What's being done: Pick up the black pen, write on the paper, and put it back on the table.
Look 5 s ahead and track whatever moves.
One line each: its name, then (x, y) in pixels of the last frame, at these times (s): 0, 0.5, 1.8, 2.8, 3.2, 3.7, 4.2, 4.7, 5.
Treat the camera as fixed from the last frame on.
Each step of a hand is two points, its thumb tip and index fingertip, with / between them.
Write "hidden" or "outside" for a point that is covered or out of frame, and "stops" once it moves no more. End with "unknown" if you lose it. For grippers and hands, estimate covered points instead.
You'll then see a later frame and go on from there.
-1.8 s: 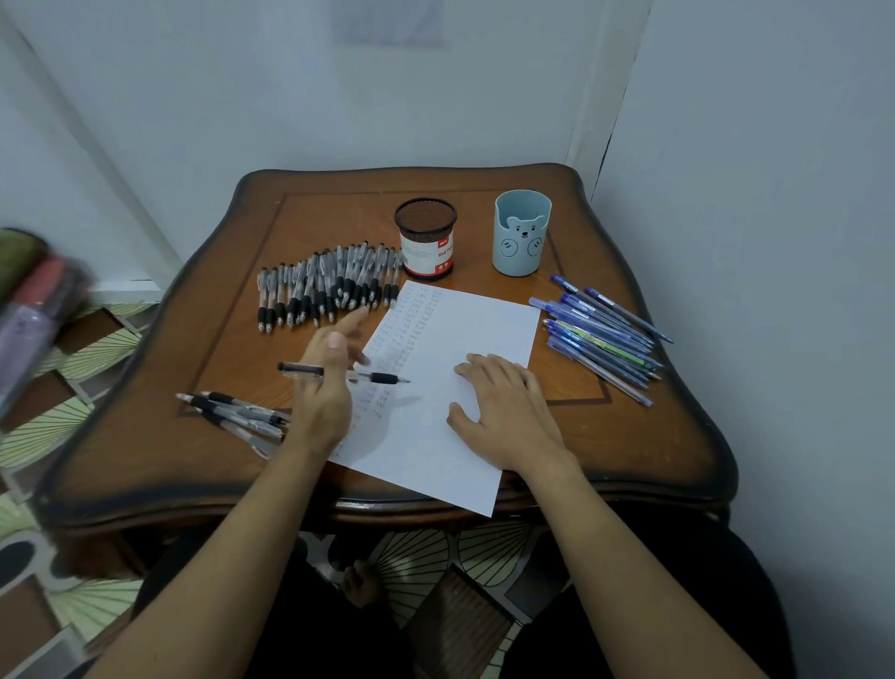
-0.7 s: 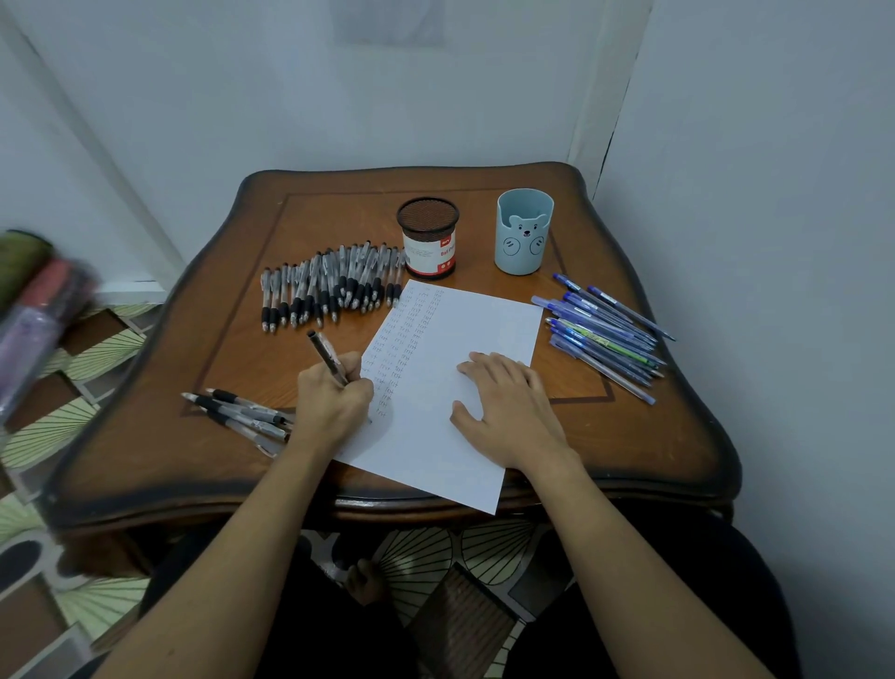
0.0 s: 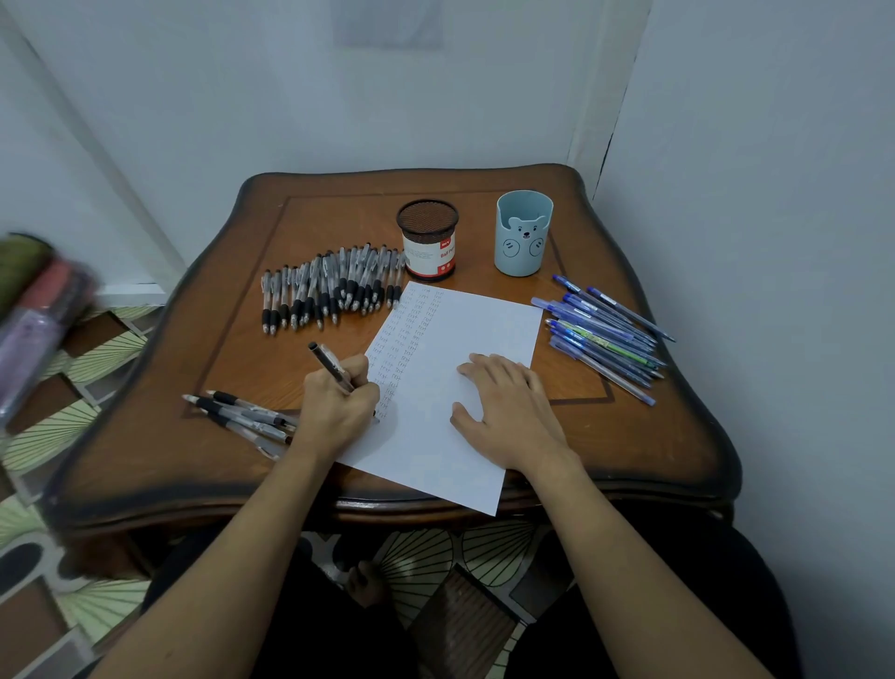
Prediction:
black retractable pen: (343, 379) (344, 378) (314, 330) hidden hidden hidden hidden hidden hidden
black retractable pen: (253, 407) (253, 407) hidden hidden hidden (269, 392) (271, 363) (327, 353) (334, 368)
left hand: (364, 391)/(351, 400) (366, 396)/(351, 404) (320, 302)/(327, 307) (315, 315)/(327, 308) (282, 386)/(288, 395) (299, 393)/(301, 390) (301, 354)/(301, 348) (364, 332)/(362, 344) (365, 345)/(360, 371)

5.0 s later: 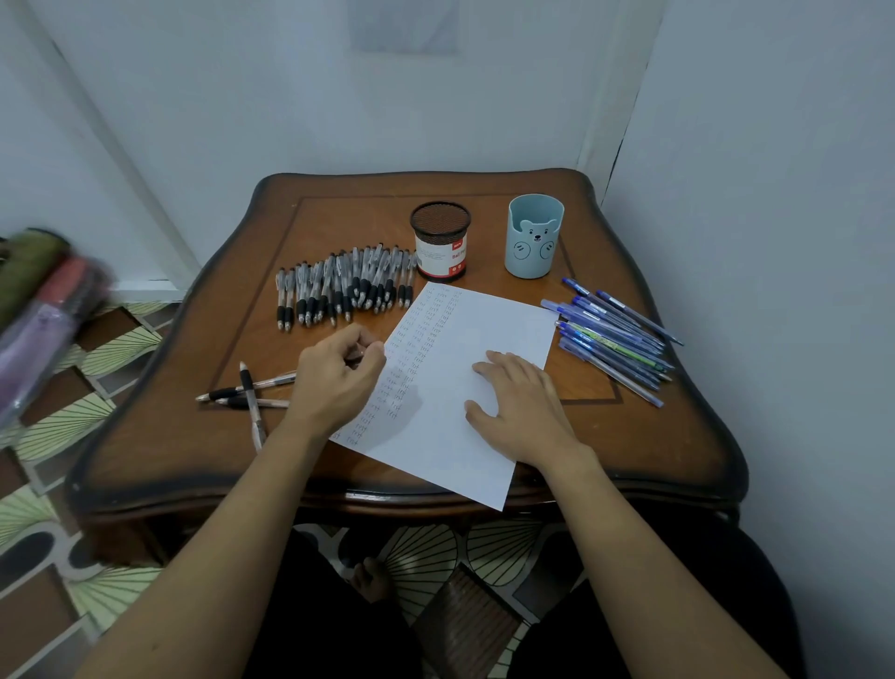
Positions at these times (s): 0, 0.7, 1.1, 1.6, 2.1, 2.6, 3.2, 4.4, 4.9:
black retractable pen: (351, 363) (369, 363) (355, 373) (349, 369) (353, 373) (356, 373) (359, 374) (329, 316) (306, 289)
left hand: (381, 341)/(375, 367) (385, 338)/(400, 354) (397, 373)/(389, 382) (369, 387)/(357, 394) (369, 390)/(360, 394) (375, 390)/(362, 398) (377, 392)/(365, 399) (334, 282)/(350, 315) (310, 318)/(303, 281)

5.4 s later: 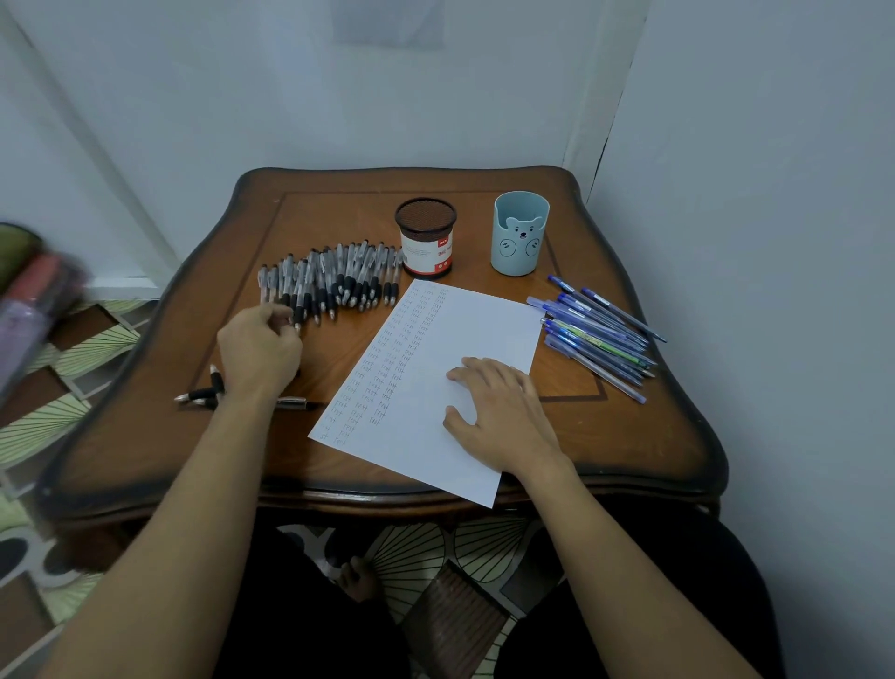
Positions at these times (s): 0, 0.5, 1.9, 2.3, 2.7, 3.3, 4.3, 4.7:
black retractable pen: (218, 382) (228, 411) (325, 348) (358, 351) (346, 373) (326, 375) (334, 378) (334, 379)
left hand: (279, 322)/(287, 308) (227, 387)/(209, 362) (365, 314)/(375, 330) (401, 327)/(401, 345) (383, 351)/(378, 371) (346, 399)/(333, 398) (354, 396)/(347, 405) (354, 397)/(347, 404)

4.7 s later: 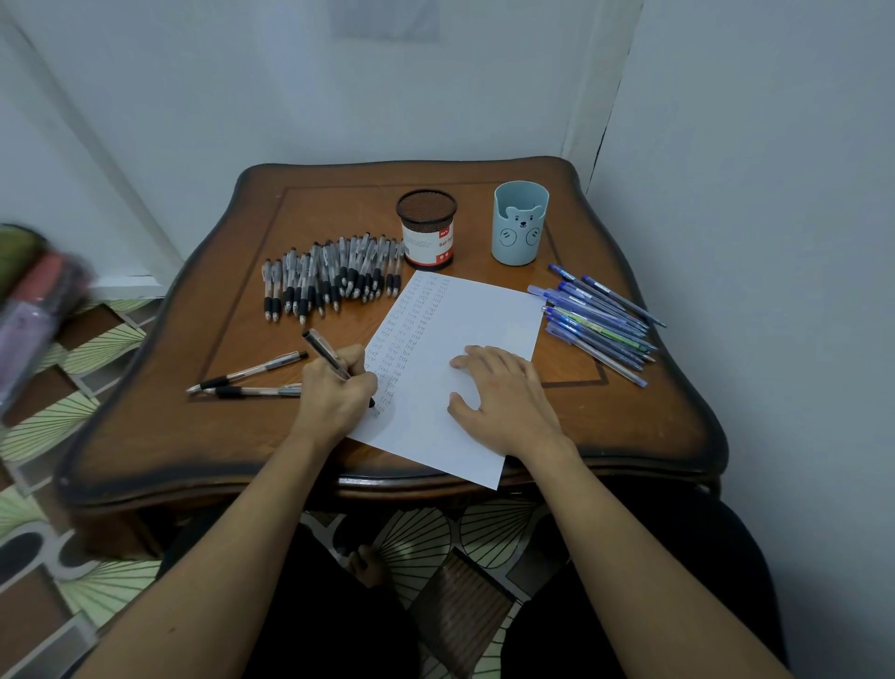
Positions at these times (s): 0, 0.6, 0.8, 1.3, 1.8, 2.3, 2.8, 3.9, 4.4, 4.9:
black retractable pen: (340, 368) (331, 364) (339, 360) (333, 324) (291, 286) hidden hidden hidden hidden hidden
black retractable pen: (248, 372) (248, 372) (248, 372) (248, 372) (248, 372) (248, 372) (253, 367) (345, 334) (345, 361) (330, 373)
left hand: (360, 385)/(353, 391) (364, 381)/(352, 387) (368, 357)/(373, 346) (329, 292)/(353, 305) (286, 305)/(296, 299) (296, 299)/(290, 271) (291, 357)/(277, 352) (375, 315)/(373, 357) (355, 329)/(388, 349) (369, 380)/(362, 389)

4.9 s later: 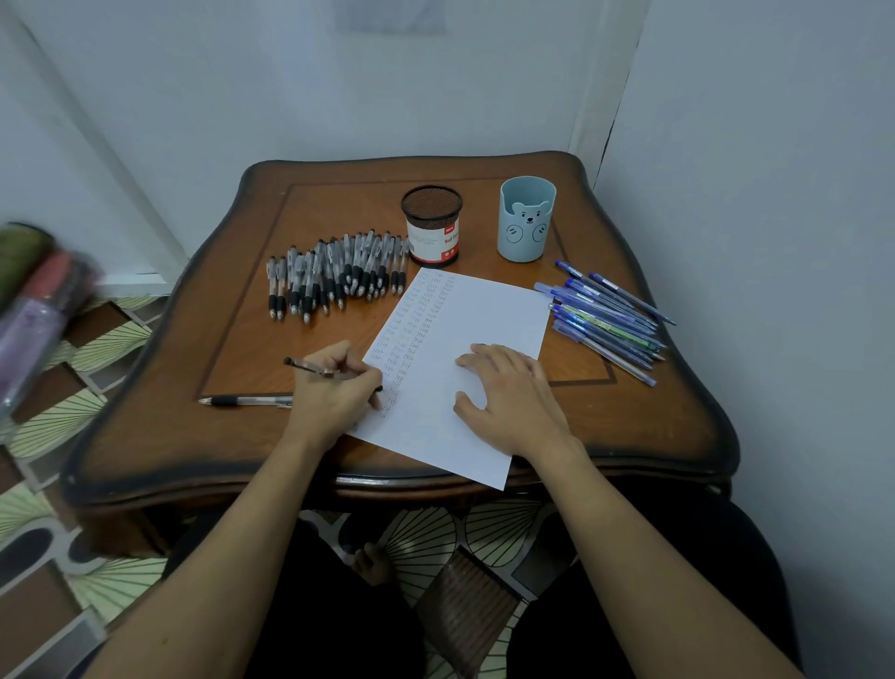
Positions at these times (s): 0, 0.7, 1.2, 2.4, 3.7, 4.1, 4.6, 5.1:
black retractable pen: (334, 374) (338, 371) (342, 373) (340, 368) (296, 279) hidden hidden hidden
black retractable pen: (257, 400) (257, 400) (257, 400) (257, 400) (257, 400) (257, 400) (263, 396) (310, 369)
left hand: (374, 379)/(367, 387) (356, 390)/(341, 392) (359, 388)/(348, 392) (361, 358)/(360, 351) (293, 311)/(278, 264) (304, 310)/(301, 279) (308, 396)/(304, 371) (350, 340)/(349, 376)

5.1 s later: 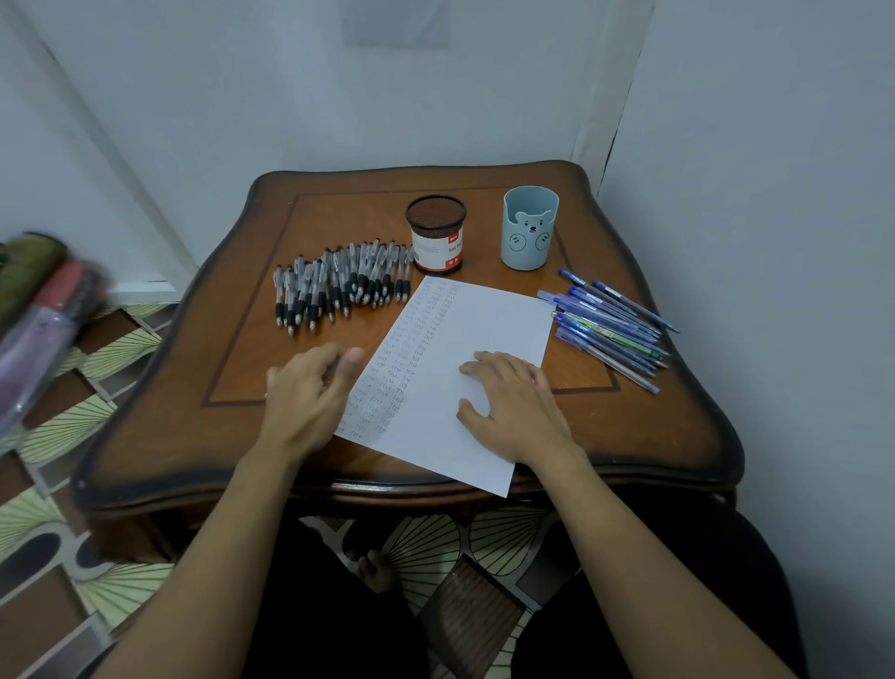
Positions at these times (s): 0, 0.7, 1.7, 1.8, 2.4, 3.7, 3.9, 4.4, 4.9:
black retractable pen: (316, 378) (342, 370) (346, 387) (346, 386) (345, 388) (348, 371) (356, 363) (317, 303) (309, 283)
left hand: (355, 347)/(354, 384) (349, 334)/(379, 336) (358, 405)/(350, 409) (358, 405)/(349, 411) (364, 404)/(352, 411) (347, 336)/(360, 349) (347, 332)/(369, 344) (301, 294)/(326, 320) (311, 304)/(295, 280)

